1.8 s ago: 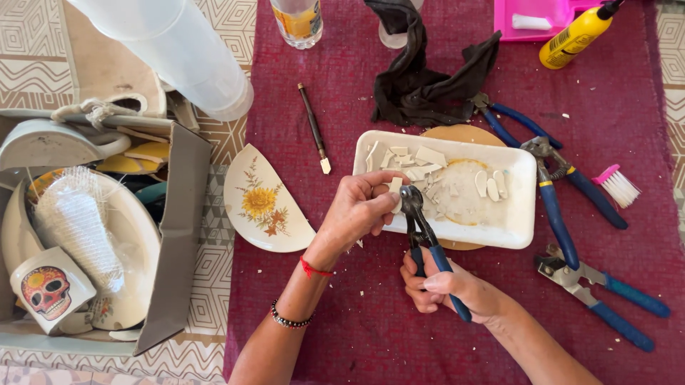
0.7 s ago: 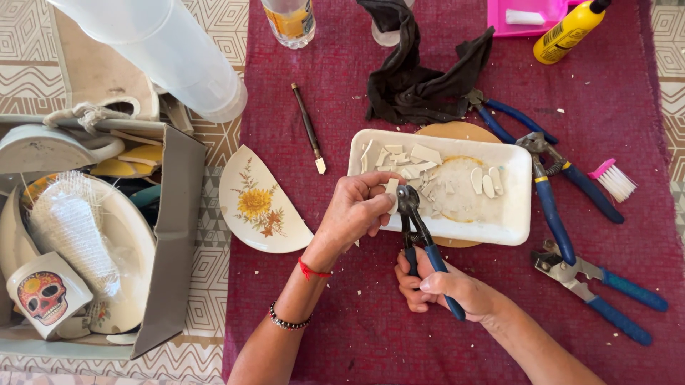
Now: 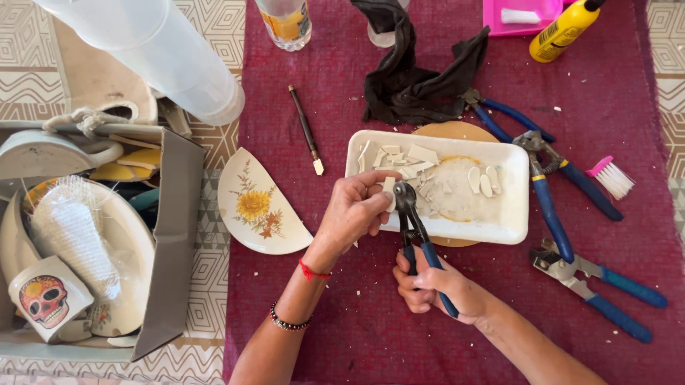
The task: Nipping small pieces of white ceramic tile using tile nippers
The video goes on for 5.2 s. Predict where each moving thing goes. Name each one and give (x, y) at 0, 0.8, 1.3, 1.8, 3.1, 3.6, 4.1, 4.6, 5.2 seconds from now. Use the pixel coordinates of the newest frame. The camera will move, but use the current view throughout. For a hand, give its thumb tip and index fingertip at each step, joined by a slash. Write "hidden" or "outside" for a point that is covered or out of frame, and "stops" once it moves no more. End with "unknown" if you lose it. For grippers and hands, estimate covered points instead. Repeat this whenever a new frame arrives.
left hand: (387, 199)/(403, 181) (393, 204)/(411, 184) (391, 204)/(409, 178) (391, 205)/(405, 173) (392, 194)/(399, 182) (388, 199)/(394, 185) (379, 198)/(387, 185) (384, 199)/(389, 186) (388, 190)/(383, 174)
right hand: (415, 281)/(409, 272) (416, 280)/(400, 269) (415, 280)/(401, 269) (417, 280)/(405, 270) (434, 288)/(410, 274) (432, 292)/(409, 276) (418, 280)/(420, 276) (429, 293)/(407, 280) (431, 280)/(414, 269)

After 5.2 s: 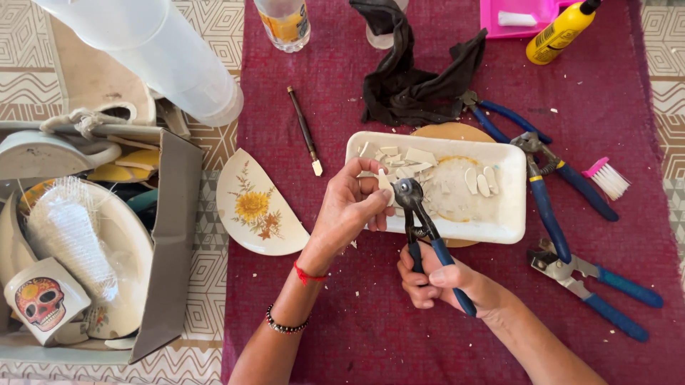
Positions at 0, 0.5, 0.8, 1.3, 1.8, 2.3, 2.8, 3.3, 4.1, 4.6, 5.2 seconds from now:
right hand: (430, 281)/(412, 270) (426, 286)/(409, 276) (421, 288)/(410, 275) (424, 291)/(410, 277) (420, 287)/(411, 275) stops

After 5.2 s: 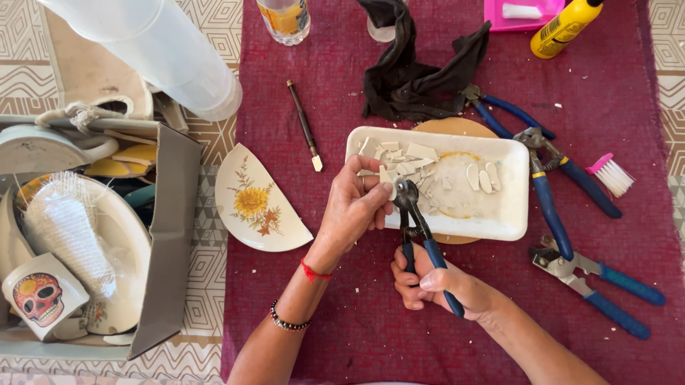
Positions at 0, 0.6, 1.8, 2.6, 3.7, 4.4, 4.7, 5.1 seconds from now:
black wheeled tile nippers with blue handles: (417, 232) (417, 232) (417, 231) (416, 230) (432, 220) stops
left hand: (389, 186)/(381, 174) (387, 185)/(380, 174) (387, 184)/(379, 174) (385, 184)/(378, 173) (384, 175)/(361, 176) (385, 173)/(391, 164) (389, 179)/(392, 167) (392, 184)/(389, 172)
right hand: (419, 286)/(404, 271) (420, 286)/(401, 269) (419, 284)/(405, 270) (417, 281)/(408, 270) (433, 268)/(421, 258) (434, 271)/(418, 258) (435, 272)/(419, 258) (432, 277)/(415, 259)

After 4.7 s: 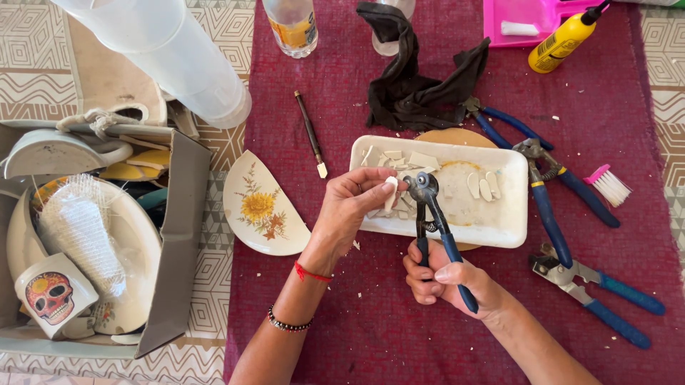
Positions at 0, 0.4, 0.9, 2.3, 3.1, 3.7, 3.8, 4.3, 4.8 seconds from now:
black wheeled tile nippers with blue handles: (433, 227) (431, 229) (431, 229) (418, 237) stops
left hand: (392, 185)/(395, 175) (395, 191)/(392, 180) (389, 183)/(397, 181) (389, 192)/(387, 191) stops
right hand: (437, 275)/(420, 263) (434, 280)/(417, 264) (433, 278)/(416, 263) (416, 285)/(413, 274) (426, 286)/(411, 275) (414, 280)/(417, 276) (409, 278)/(423, 279) (428, 281)/(414, 276) (412, 277)/(429, 278)

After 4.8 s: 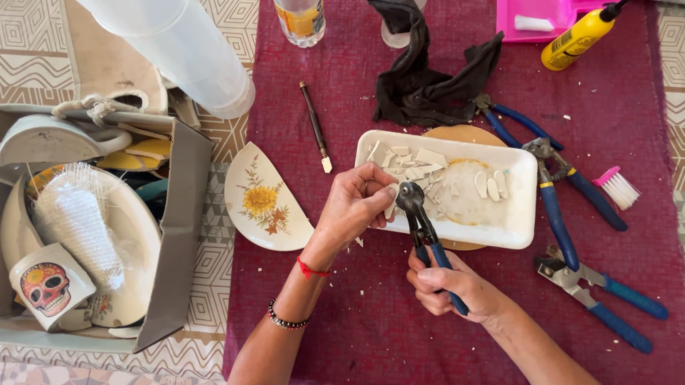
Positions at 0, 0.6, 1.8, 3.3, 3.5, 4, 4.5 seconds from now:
small white ceramic piece: (391, 200) (393, 201) (400, 194) (397, 194) (396, 193) (400, 195) (403, 188)
left hand: (395, 188)/(393, 191) (397, 191)/(396, 195) (404, 189)/(398, 187) (402, 192)/(397, 194) (399, 191)/(396, 192) (404, 196)/(401, 198) (407, 191)/(407, 177)
right hand: (418, 277)/(434, 278) (432, 281)/(419, 276) (443, 284)/(421, 272) (425, 288)/(420, 277) (421, 281)/(425, 278) (449, 289)/(423, 281) (436, 278)/(432, 270)

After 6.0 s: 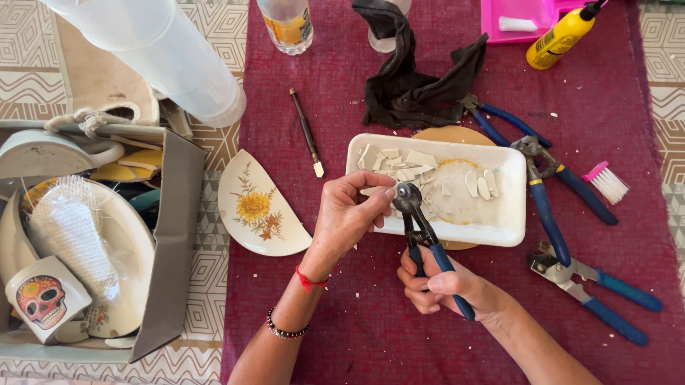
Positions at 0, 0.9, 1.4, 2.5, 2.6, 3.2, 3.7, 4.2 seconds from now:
black wheeled tile nippers with blue handles: (423, 235) (436, 226) (433, 227) (428, 233) stops
small white ceramic piece: (378, 191) (380, 182) (380, 183) (394, 191) stops
left hand: (392, 191)/(395, 186) (380, 176)/(397, 177) (386, 184)/(395, 174) (393, 189)/(392, 194) stops
right hand: (428, 286)/(416, 274) (446, 275)/(424, 265) (440, 276)/(421, 266) (435, 282)/(416, 269) (434, 282)/(416, 269) (427, 282)/(417, 270) (420, 280)/(417, 269) (438, 283)/(418, 275)

